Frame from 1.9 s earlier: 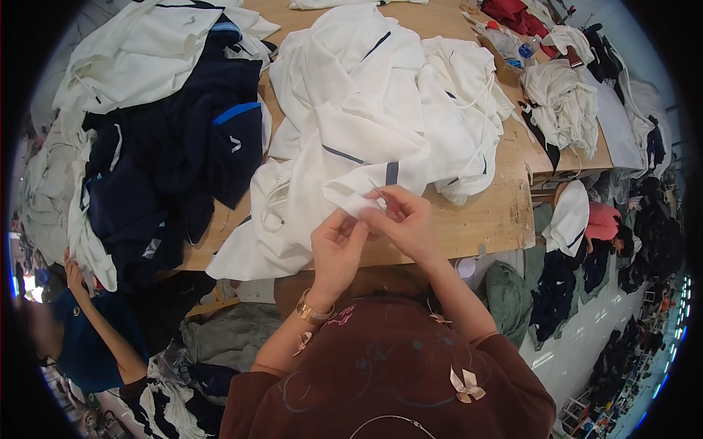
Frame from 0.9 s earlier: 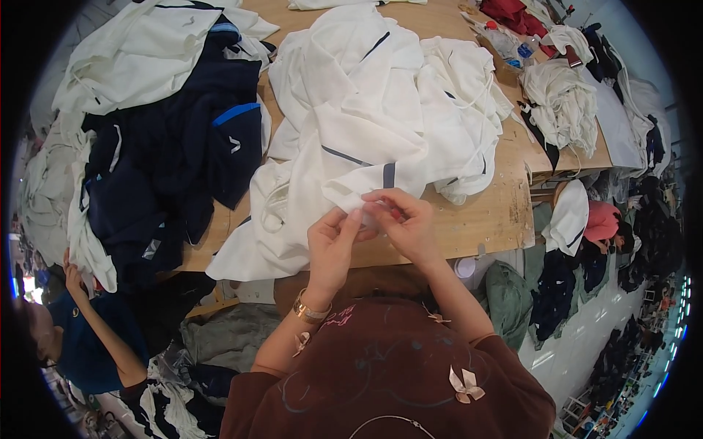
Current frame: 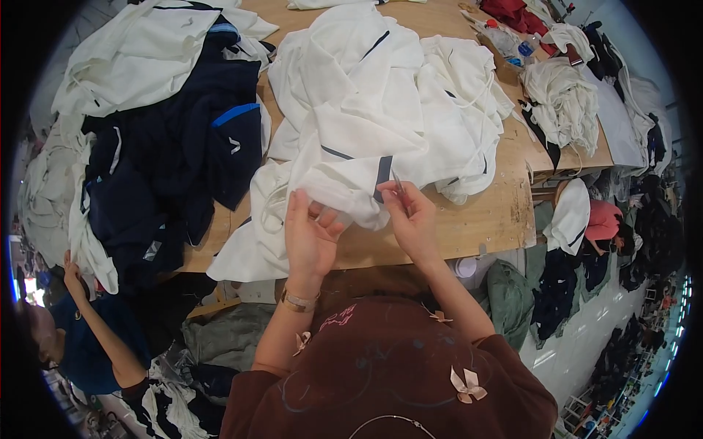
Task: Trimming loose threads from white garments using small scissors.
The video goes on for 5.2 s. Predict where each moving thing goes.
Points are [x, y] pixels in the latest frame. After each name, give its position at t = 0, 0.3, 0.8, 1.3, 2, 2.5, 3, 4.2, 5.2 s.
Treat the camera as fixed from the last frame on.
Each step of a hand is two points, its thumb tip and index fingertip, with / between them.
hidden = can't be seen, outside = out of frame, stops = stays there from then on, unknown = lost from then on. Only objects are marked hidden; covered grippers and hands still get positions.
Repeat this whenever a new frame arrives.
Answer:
small red-handled thread snips: [400, 191] [370, 213] [374, 224] [380, 209] [379, 211] [384, 208] [378, 208] [375, 210] [381, 205]
left hand: [300, 191]/[314, 184] [287, 191]/[301, 182] [334, 201]/[331, 184] [341, 207]/[341, 185] [347, 210]/[349, 192] [350, 210]/[347, 190] [353, 211]/[354, 197] [346, 211]/[354, 202] [355, 211]/[346, 187]
right hand: [383, 196]/[379, 193] [357, 218]/[366, 206] [368, 226]/[373, 214] [370, 215]/[388, 215] [364, 221]/[388, 223] [375, 213]/[391, 218] [368, 219]/[393, 220] [365, 223]/[389, 221] [374, 214]/[393, 219]

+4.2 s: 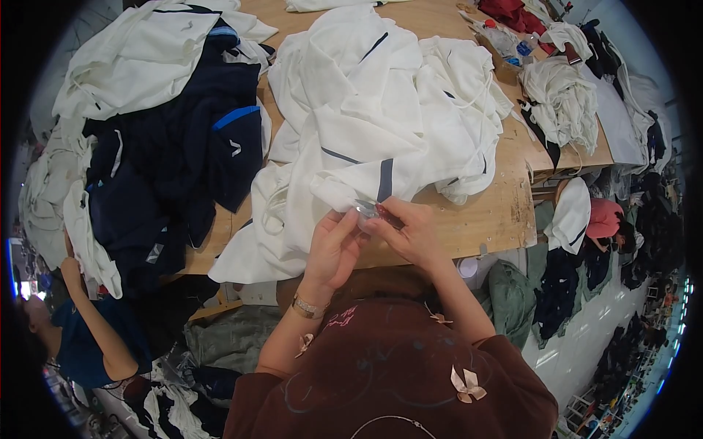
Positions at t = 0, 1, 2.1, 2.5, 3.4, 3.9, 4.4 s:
small red-handled thread snips: [376, 211] [381, 206] [379, 207] [377, 208] [379, 210] [389, 202] [399, 195]
left hand: [346, 212]/[355, 203] [355, 212]/[347, 188] [363, 214]/[356, 198] [366, 217]/[359, 200] [366, 219]/[361, 202] [366, 218]/[363, 202] [373, 223]/[362, 201]

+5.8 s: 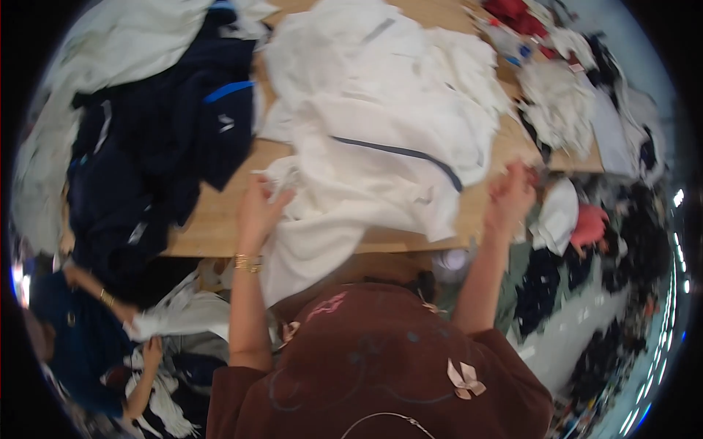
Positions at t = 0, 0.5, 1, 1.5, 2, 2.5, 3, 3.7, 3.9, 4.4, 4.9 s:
white shorts with dark side stripes: [351, 187] [298, 165] [285, 176] [330, 163] [344, 160] [345, 153] [341, 156] [338, 158] stops
small red-handled thread snips: [529, 173] [439, 172] [387, 177] [419, 126] [455, 137] [452, 142] [442, 145] [398, 159] [386, 177] [378, 185] [376, 185]
left hand: [283, 192]/[268, 183] [208, 118]/[213, 103] [224, 259]/[221, 264] [301, 125]/[303, 113] [290, 123]/[300, 125] [368, 183]/[359, 161] [339, 168]/[345, 167] [334, 170]/[326, 129] [332, 166]/[323, 131] [338, 169]/[329, 127] [335, 174]/[330, 129]
right hand: [519, 160]/[512, 168] [416, 172]/[416, 169] [365, 181]/[367, 181] [394, 128]/[398, 151] [439, 139]/[435, 143] [437, 136]/[434, 138] [415, 144]/[415, 145] [370, 174]/[376, 164] [372, 180]/[382, 176] [366, 196]/[384, 184] [366, 198]/[382, 182]

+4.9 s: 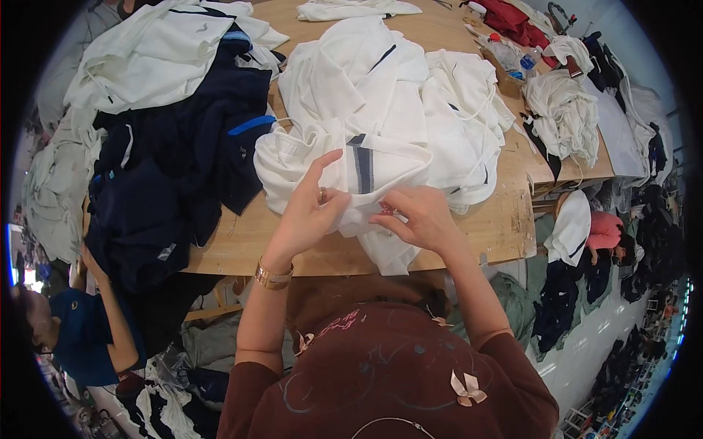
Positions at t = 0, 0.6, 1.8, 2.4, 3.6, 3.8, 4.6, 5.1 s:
small red-handled thread snips: [386, 209] [383, 228] [407, 206] [372, 226] [369, 223] [377, 220] [367, 222] [371, 223]
left hand: [347, 199]/[342, 157] [343, 238]/[346, 239] [318, 221]/[332, 212] [316, 221]/[332, 210] [321, 222]/[335, 208] [320, 221]/[334, 207] [321, 222]/[331, 205] [335, 224]/[329, 205]
right hand: [377, 221]/[391, 206] [378, 223]/[375, 207] [390, 202]/[389, 199] [364, 240]/[378, 221] [361, 236]/[376, 220] [365, 230]/[381, 218] [362, 234]/[375, 220] [367, 235]/[377, 222]

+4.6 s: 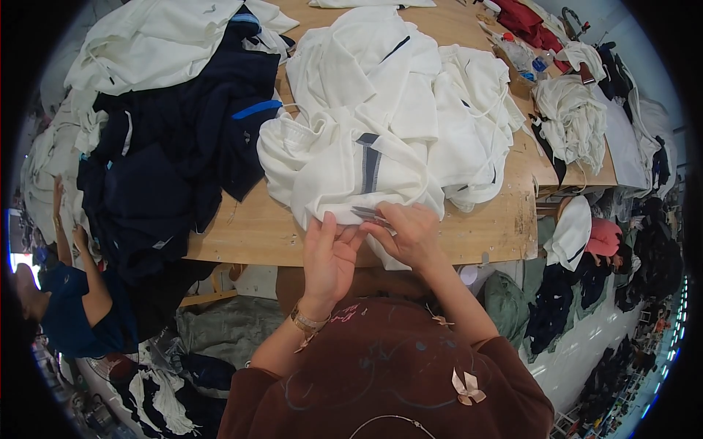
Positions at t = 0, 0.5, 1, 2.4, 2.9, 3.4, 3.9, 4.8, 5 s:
small red-handled thread snips: [372, 215] [376, 216] [372, 215] [370, 219] [370, 216] [365, 216] [388, 204] [370, 217] [370, 216]
left hand: [326, 214]/[336, 196] [340, 216]/[334, 196] [345, 217]/[330, 195] [355, 224]/[341, 203] [345, 220]/[334, 200] [352, 222]/[342, 203] [345, 220]/[334, 200] stops
right hand: [366, 227]/[380, 214] [371, 229]/[382, 216] [369, 230]/[379, 216] [368, 230]/[381, 221] [368, 229]/[382, 221] [361, 229]/[376, 221] [379, 208]/[382, 211] [368, 230]/[381, 221] [368, 230]/[381, 220]

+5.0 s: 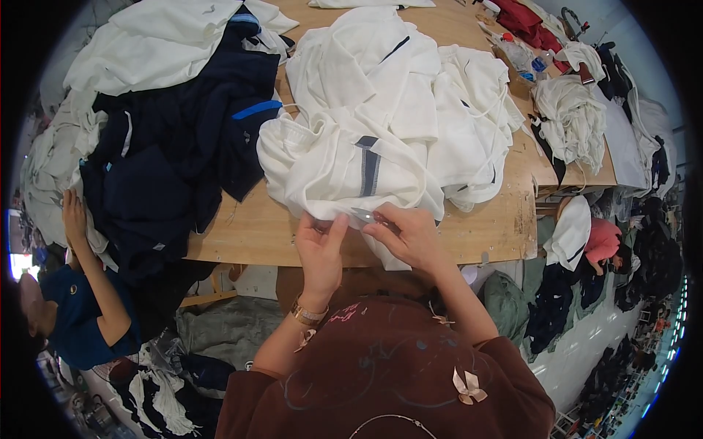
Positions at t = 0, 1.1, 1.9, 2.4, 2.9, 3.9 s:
white shorts with dark side stripes: [350, 181] [350, 182] [350, 182] [350, 181] [348, 184] [344, 208]
small red-handled thread snips: [370, 216] hidden [370, 217] [367, 216] [394, 206] [409, 242]
left hand: [343, 218]/[330, 197] [343, 219]/[330, 200] [343, 219]/[331, 198] [348, 221]/[337, 201] [341, 229]/[330, 208] [295, 132]/[288, 123]

